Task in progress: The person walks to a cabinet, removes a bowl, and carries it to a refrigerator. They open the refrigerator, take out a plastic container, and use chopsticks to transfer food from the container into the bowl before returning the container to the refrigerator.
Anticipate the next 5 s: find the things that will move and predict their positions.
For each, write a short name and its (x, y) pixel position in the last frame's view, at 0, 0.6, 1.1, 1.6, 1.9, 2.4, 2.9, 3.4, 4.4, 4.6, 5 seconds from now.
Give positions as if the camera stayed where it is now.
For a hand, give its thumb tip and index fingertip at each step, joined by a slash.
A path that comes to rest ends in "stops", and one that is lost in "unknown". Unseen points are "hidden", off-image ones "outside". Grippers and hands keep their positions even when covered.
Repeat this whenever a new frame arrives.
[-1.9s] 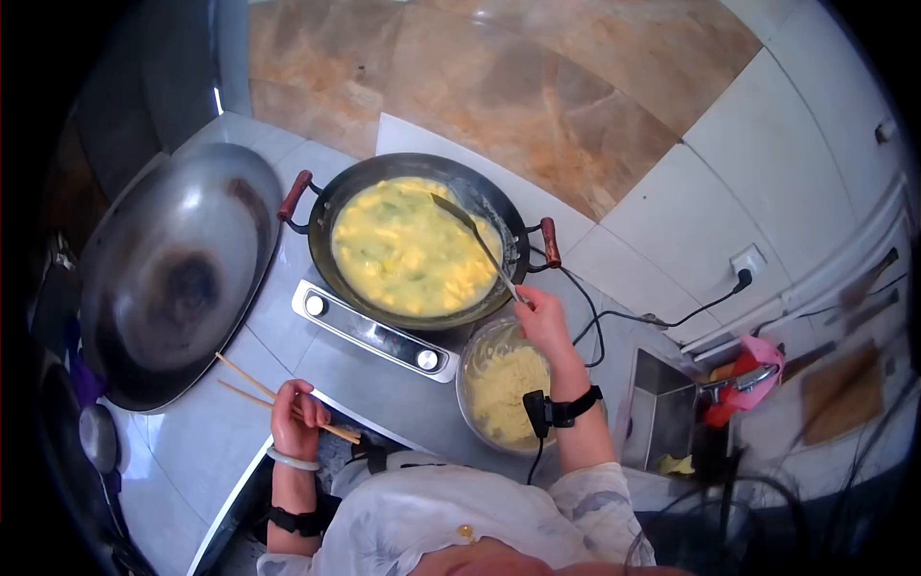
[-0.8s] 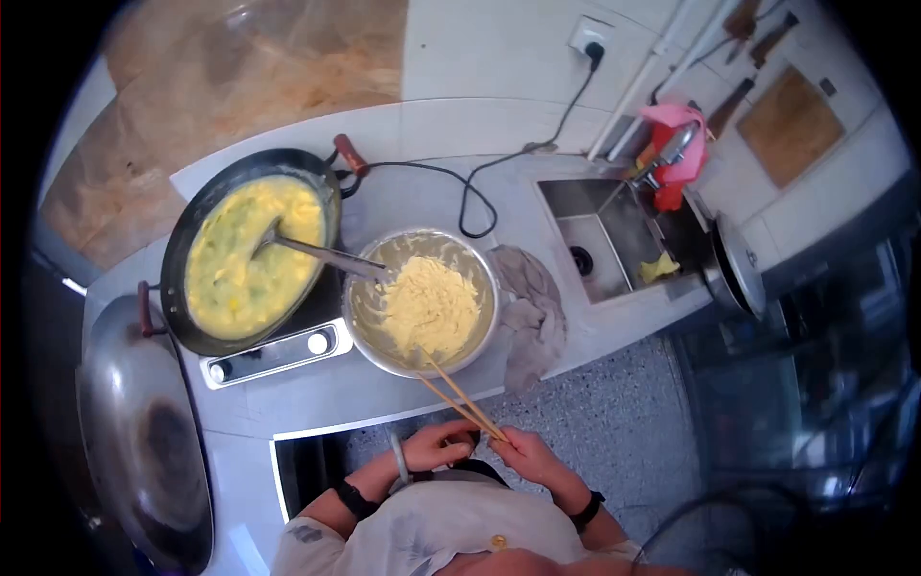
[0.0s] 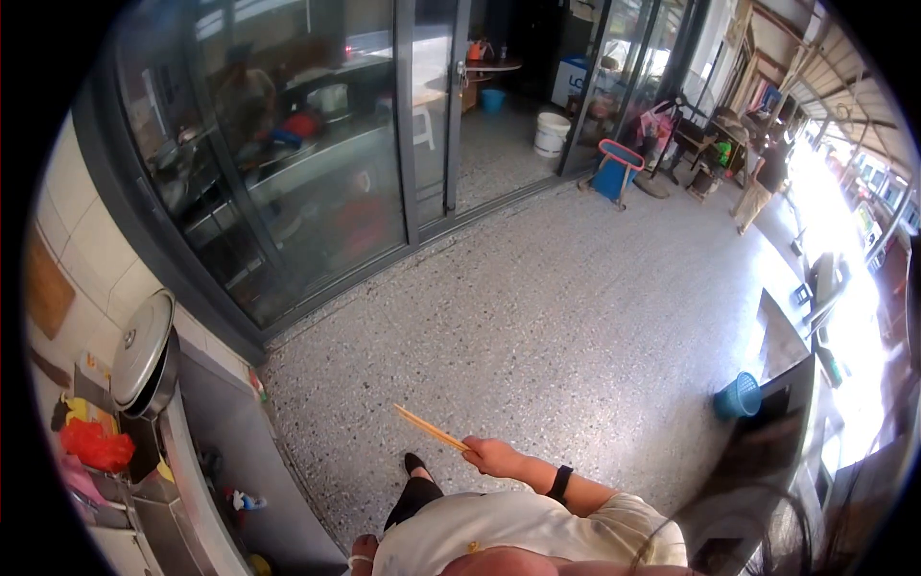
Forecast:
pair of wooden chopsticks: (439, 433) (602, 375) (554, 191) (576, 197) (531, 114) (436, 76) hidden hidden hidden hidden hidden
left hand: (377, 531)/(374, 533) (392, 292)/(391, 300) (465, 197)/(462, 204) (521, 129)/(518, 132) (509, 105)/(508, 110) (428, 79)/(434, 79) (391, 99)/(390, 102) (358, 121)/(358, 126) (259, 133)/(258, 136) (234, 124)/(234, 126) (229, 113)/(229, 116)
right hand: (464, 452)/(468, 449) (596, 382)/(593, 388) (559, 196)/(561, 202) (575, 200)/(576, 202) (534, 116)/(533, 120) (449, 69)/(446, 73) (399, 66)/(397, 67) (361, 93)/(362, 93) (296, 99)/(297, 99) (301, 96)/(300, 96) (273, 94)/(275, 95)

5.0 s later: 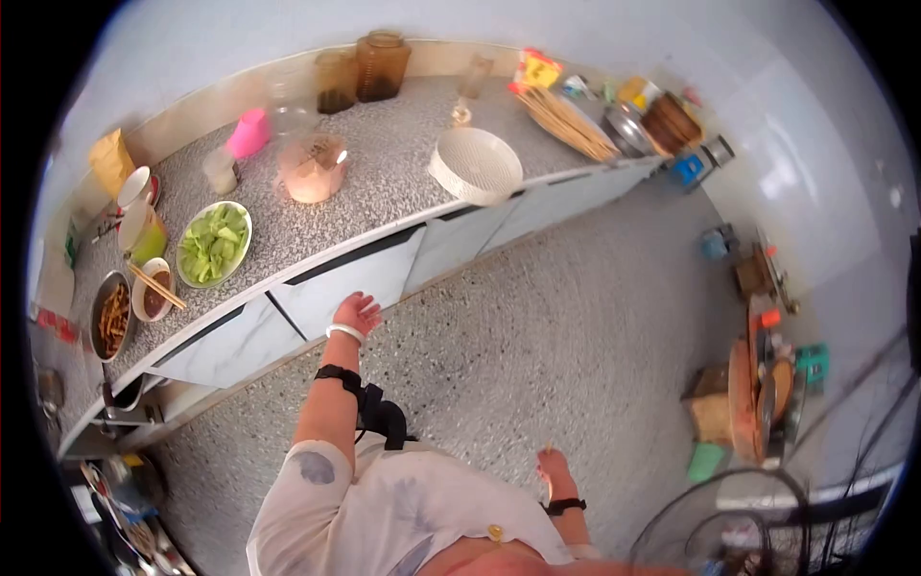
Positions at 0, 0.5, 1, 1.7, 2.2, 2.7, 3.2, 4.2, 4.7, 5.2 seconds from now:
pair of wooden chopsticks: hidden hidden hidden hidden hidden (439, 274) (533, 368) hidden hidden hidden
marble-patterned cabinet door: (345, 289) (362, 299) (315, 368) (307, 358) (297, 361) (336, 328) (493, 336) hidden hidden hidden
small white bowl: hidden hidden hidden (356, 233) (364, 252) (404, 312) (540, 427) (696, 461) (686, 435) (725, 533)
left hand: (361, 292)/(367, 292) (367, 281)/(376, 280) (350, 403)/(328, 412) (331, 408)/(301, 437) (333, 415)/(304, 425) (390, 370)/(372, 379) (559, 436)/(544, 465) (705, 454)/(702, 454) (694, 434)/(686, 432) (732, 527)/(725, 530)
right hand: (536, 451)/(535, 457) (514, 333)/(515, 336) (407, 292)/(412, 293) (358, 248)/(360, 245) (360, 246)/(360, 249) (435, 299)/(424, 299) (546, 395)/(534, 434) (617, 494)/(612, 493) (680, 553)/(675, 554) outside

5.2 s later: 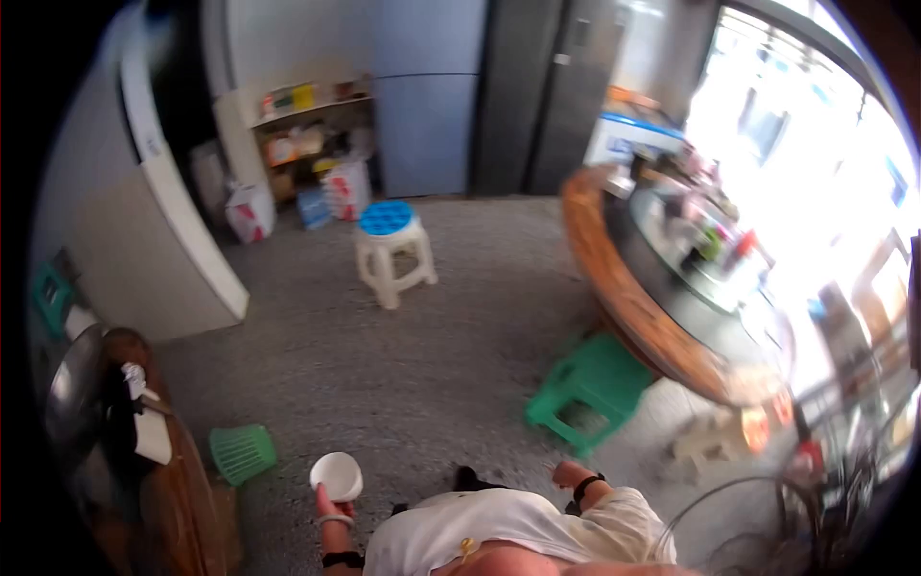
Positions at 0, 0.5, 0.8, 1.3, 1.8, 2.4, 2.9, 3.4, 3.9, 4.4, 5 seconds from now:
pair of wooden chopsticks: hidden hidden hidden (248, 157) (211, 157) (168, 179) (164, 178) (171, 164) (151, 167) (154, 165) (168, 147)
small white bowl: (335, 477) (259, 354) (264, 234) (232, 169) (208, 158) (162, 182) (156, 181) (163, 166) (151, 167) (155, 164) (170, 145)
left hand: (315, 479)/(331, 478) (245, 353)/(254, 354) (250, 236)/(260, 237) (221, 170)/(228, 169) (199, 160)/(203, 160) (156, 182)/(159, 184) (152, 180)/(153, 183) (156, 167)/(159, 169) (147, 167)/(151, 167) (151, 163)/(155, 164) (167, 144)/(170, 146)
right hand: (555, 475)/(548, 469) (409, 309)/(413, 309) (387, 254)/(397, 258) (246, 153)/(245, 160) (267, 171)/(270, 175) (230, 162)/(233, 165) (203, 166)/(204, 169) (202, 96)/(201, 93) (195, 115)/(197, 114) (174, 135)/(175, 135) (178, 135)/(179, 136)

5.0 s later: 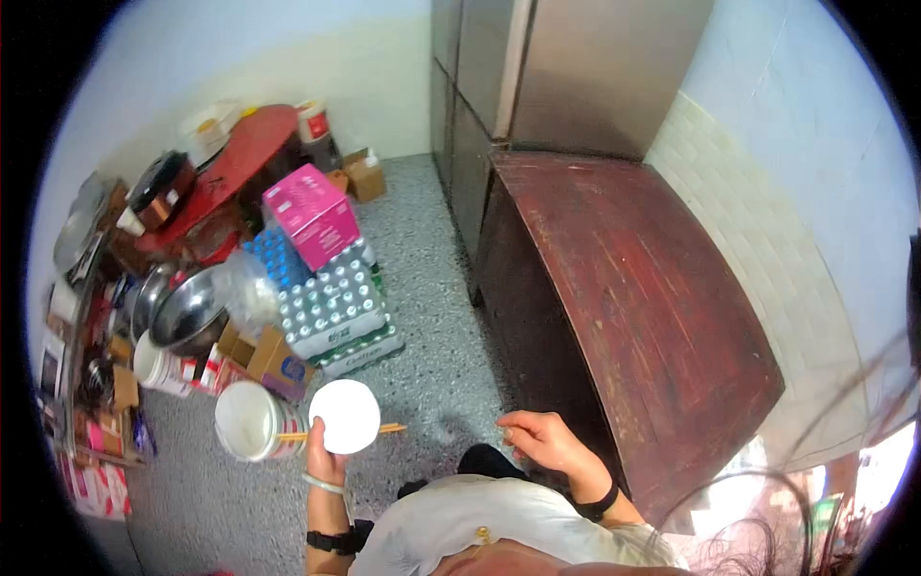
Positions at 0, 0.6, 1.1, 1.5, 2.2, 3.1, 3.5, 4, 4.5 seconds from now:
pair of wooden chopsticks: (343, 432) (374, 195) (369, 120) (380, 94) (407, 78) (387, 129) (388, 117) (284, 156) (280, 174)
small white bowl: (344, 415) (373, 192) (372, 119) (381, 95) (406, 76) (392, 98) (393, 103) (288, 173) (285, 194)
stainless steel refrigerator door: (469, 180) (469, 180) (469, 180) (469, 180) (429, 165) (411, 145) stops
left hand: (315, 415)/(332, 403) (354, 179)/(366, 184) (359, 110)/(367, 117) (373, 85)/(379, 92) (410, 69)/(415, 78) (401, 94)/(399, 107) (425, 100)/(426, 118) (509, 160)/(507, 170) (496, 153)/(497, 161)
right hand: (511, 427)/(503, 420) (453, 169)/(453, 165) (425, 104)/(426, 101) (437, 91)/(450, 90) (397, 94)/(396, 100) (379, 119)/(381, 125) (381, 108)/(385, 114) (295, 155)/(291, 164) (285, 176)/(284, 182)

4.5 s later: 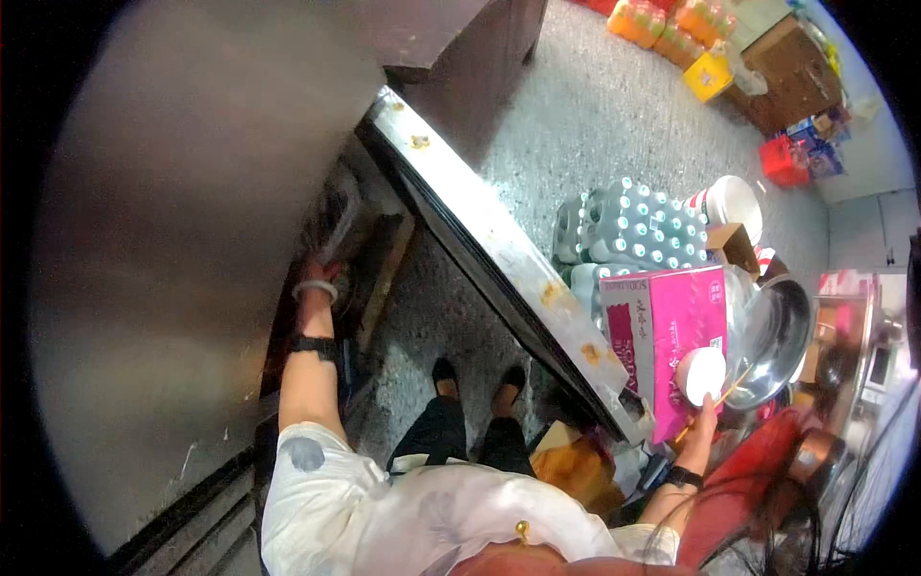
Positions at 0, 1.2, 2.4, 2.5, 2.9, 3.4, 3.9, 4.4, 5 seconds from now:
pair of wooden chopsticks: (715, 402) (749, 547) (767, 394) (772, 397) (771, 404) (747, 442) (766, 418) (720, 422) (676, 455)
plastic container of dark pickled food: (331, 219) (724, 448) (771, 406) (781, 405) (761, 417) (757, 433) (748, 427) (736, 460) (670, 490)
clear plastic wrap: (335, 209) (717, 485) (666, 447) (675, 459) (666, 455) (669, 466) (667, 456) (667, 476) (632, 483)
left hand: (312, 241)/(318, 245) (660, 453)/(666, 437) (721, 407)/(717, 403) (736, 422)/(724, 414) (720, 425)/(709, 407) (720, 436)/(717, 419) (715, 430)/(708, 419) (709, 460)/(713, 453) (670, 470)/(665, 459)
right hand: (710, 392)/(705, 393) (723, 568)/(732, 560) (743, 439)/(734, 430) (741, 435)/(732, 432) (744, 440)/(739, 440) (754, 478)/(761, 476) (756, 468)/(752, 460) (746, 449)/(746, 441) (681, 486)/(678, 481)

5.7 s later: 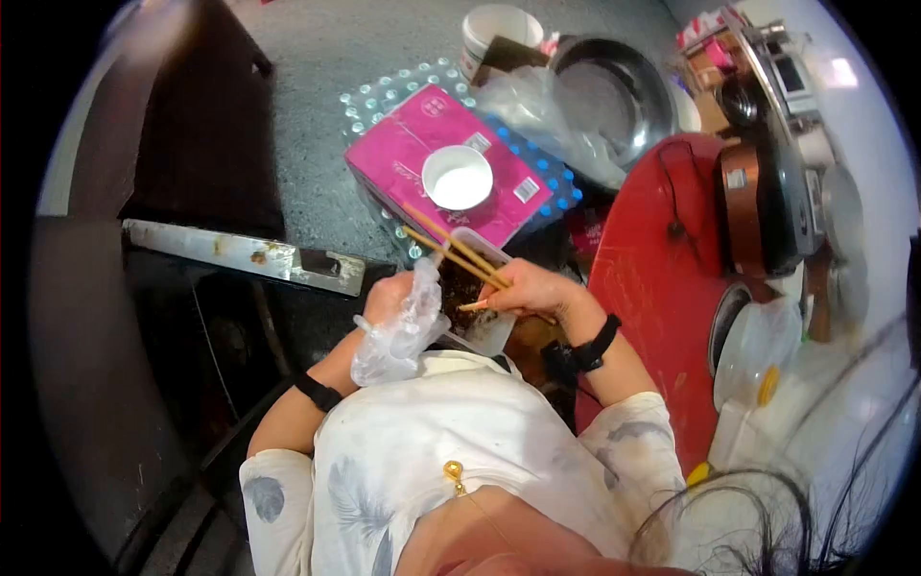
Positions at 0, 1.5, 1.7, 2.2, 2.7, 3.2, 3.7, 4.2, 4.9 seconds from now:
pair of wooden chopsticks: (466, 258) (550, 174) (486, 239) (451, 277) (467, 277) (541, 265) (463, 201) (552, 212) (421, 293)
plastic container of dark pickled food: (471, 292) (446, 283) (451, 289) (461, 295) (463, 295) (444, 284) (441, 282) (438, 283) (452, 280)
clear plastic wrap: (399, 331) (378, 332) (383, 340) (391, 341) (392, 337) (374, 332) (375, 332) (374, 334) (389, 345)
small spoon with orange handle: (469, 307) (494, 184) (466, 274) (473, 307) (447, 315) (472, 294) (469, 197) (483, 232) hidden
left hand: (435, 301)/(424, 292) (403, 302)/(398, 296) (407, 303)/(399, 303) (416, 309)/(411, 300) (416, 307)/(412, 301) (406, 303)/(399, 301) (401, 304)/(392, 303) (399, 297)/(393, 301) (412, 301)/(408, 306)
right hand: (490, 303)/(486, 304) (528, 204)/(524, 200) (505, 271)/(503, 270) (480, 310)/(488, 307) (462, 310)/(466, 316) (523, 302)/(510, 301) (499, 216)/(494, 203) (528, 247)/(520, 240) (454, 320)/(463, 317)

